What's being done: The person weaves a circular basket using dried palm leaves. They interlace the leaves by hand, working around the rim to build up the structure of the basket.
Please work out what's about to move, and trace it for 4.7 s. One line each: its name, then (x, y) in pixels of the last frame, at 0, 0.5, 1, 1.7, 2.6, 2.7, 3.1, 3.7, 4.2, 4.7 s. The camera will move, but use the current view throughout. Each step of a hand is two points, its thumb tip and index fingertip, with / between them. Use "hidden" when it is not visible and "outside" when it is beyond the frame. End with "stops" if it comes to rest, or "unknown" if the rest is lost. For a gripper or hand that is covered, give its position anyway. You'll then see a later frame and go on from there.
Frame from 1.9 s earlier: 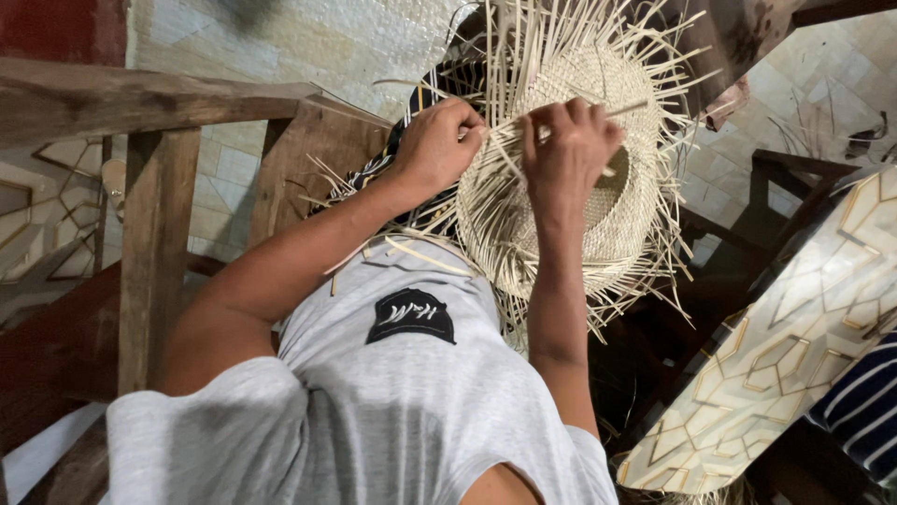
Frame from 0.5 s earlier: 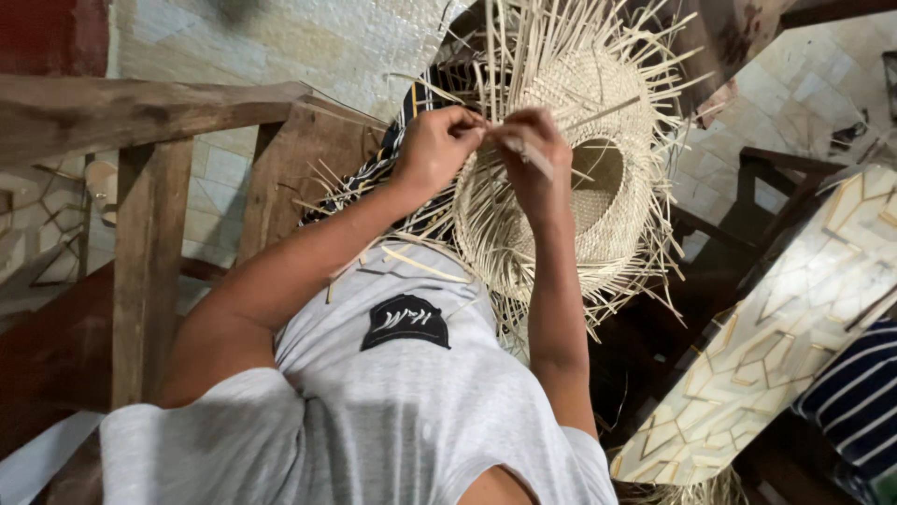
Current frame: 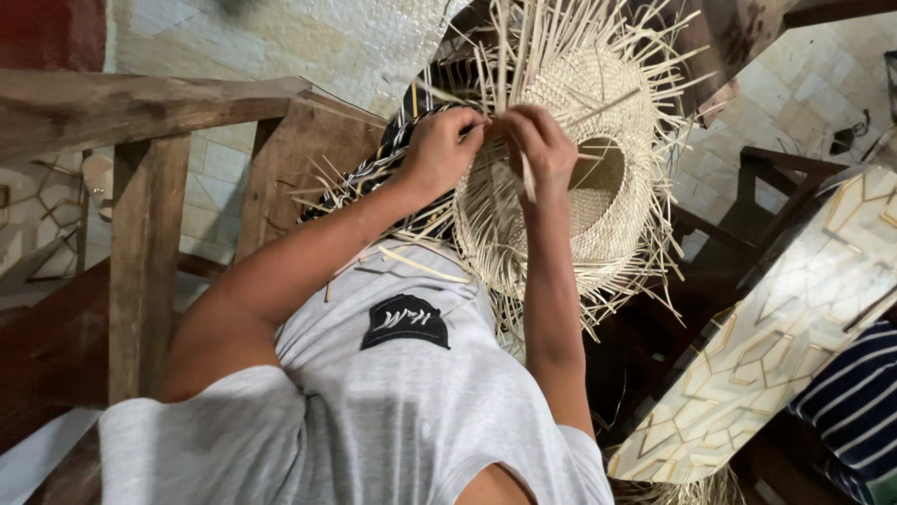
right hand: (500, 129)/(496, 119) (497, 156)/(493, 154) (497, 137)/(504, 135) (474, 155)/(493, 156) (520, 133)/(520, 119) (504, 134)/(506, 104) (491, 155)/(490, 136) (495, 133)/(498, 128) (508, 124)/(510, 116) (505, 144)/(508, 139)

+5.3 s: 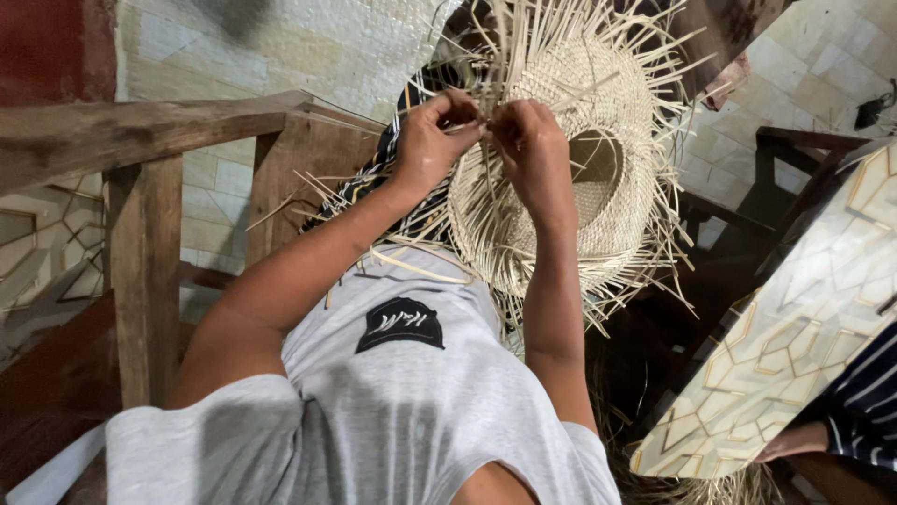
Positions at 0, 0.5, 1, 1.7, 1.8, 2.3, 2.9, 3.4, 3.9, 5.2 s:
left hand: (488, 130)/(481, 117) (471, 131)/(472, 132) (476, 130)/(480, 128) (473, 121)/(474, 130) (477, 121)/(480, 123) (479, 113)/(483, 118) (482, 122)/(491, 112) (488, 116)/(489, 129) (490, 124)/(484, 126) (494, 126)/(483, 132)
right hand: (495, 133)/(499, 124) (406, 178)/(403, 150) (475, 140)/(483, 151) (531, 108)/(547, 104) (518, 115)/(520, 105) (477, 150)/(481, 126) (500, 117)/(501, 118) (493, 116)/(505, 105) (491, 142)/(497, 139) (499, 129)/(492, 146)

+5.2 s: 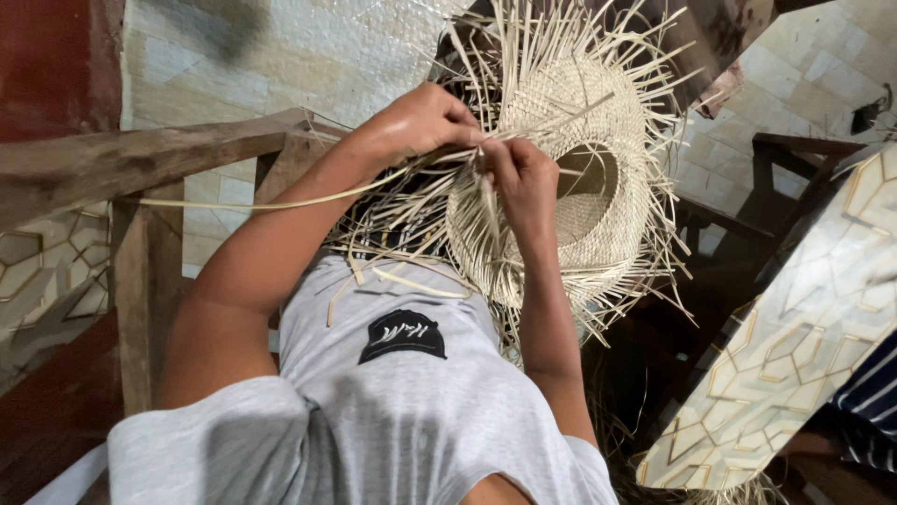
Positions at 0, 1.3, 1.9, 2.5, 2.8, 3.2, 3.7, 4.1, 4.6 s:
left hand: (487, 142)/(477, 148) (476, 134)/(476, 129) (475, 134)/(488, 127) (478, 130)/(483, 123) (482, 128)/(481, 124) (478, 129)/(483, 128) (492, 129)/(488, 126) (482, 132)/(479, 113) (472, 122)/(467, 136)
right hand: (492, 145)/(486, 161) (487, 138)/(492, 139) (491, 138)/(484, 133) (488, 123)/(489, 117) (489, 137)/(487, 133) (482, 119)/(492, 106) (496, 153)/(485, 150) (494, 136)/(498, 132) (472, 147)/(466, 139)

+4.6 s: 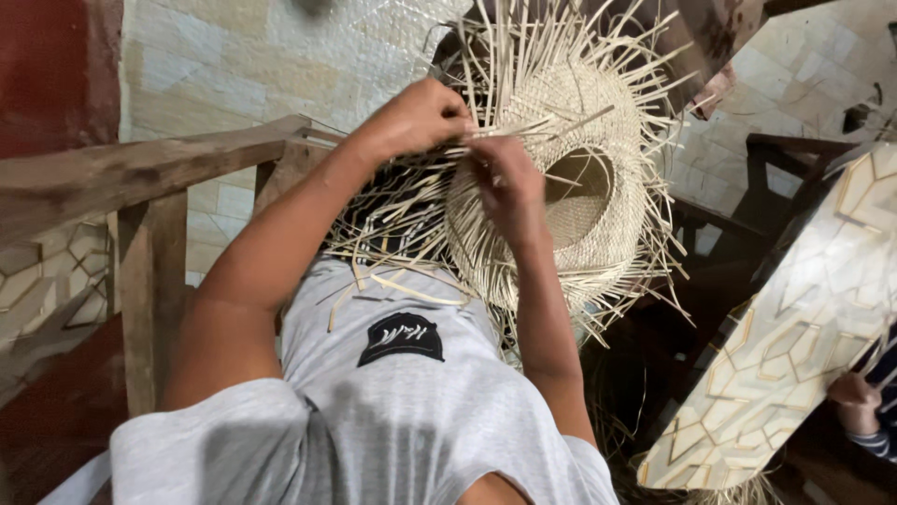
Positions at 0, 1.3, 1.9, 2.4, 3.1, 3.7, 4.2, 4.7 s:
left hand: (470, 130)/(466, 143) (475, 131)/(477, 129) (479, 129)/(489, 126) (483, 128)/(480, 121) (492, 124)/(486, 130) (489, 130)/(481, 117) (497, 120)/(456, 126) (479, 126)/(491, 132)
right hand: (471, 154)/(465, 146) (487, 135)/(488, 113) (499, 131)/(487, 130) (488, 157)/(485, 147) (498, 142)/(496, 139) (497, 134)/(498, 129) (494, 137)/(503, 129) (487, 135)/(491, 141)

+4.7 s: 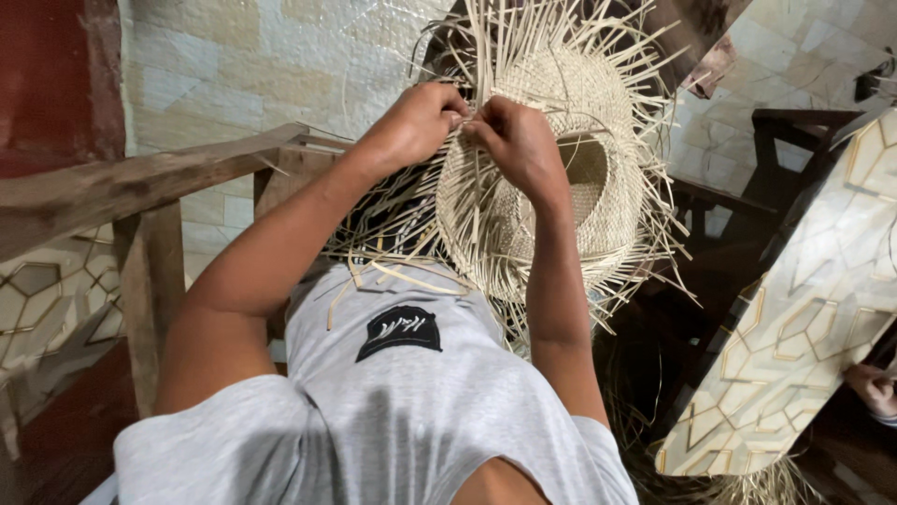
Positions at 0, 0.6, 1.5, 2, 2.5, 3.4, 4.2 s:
left hand: (459, 119)/(472, 123) (467, 124)/(472, 114) (468, 120)/(468, 116) (460, 121)/(465, 115) (469, 116)/(471, 116) (475, 117)/(475, 116) (479, 110)/(477, 110)
right hand: (469, 127)/(474, 133) (479, 123)/(485, 121) (495, 113)/(505, 114) (479, 127)/(472, 110) (483, 110)/(484, 103) (487, 112)/(482, 110) (492, 131)/(480, 124)

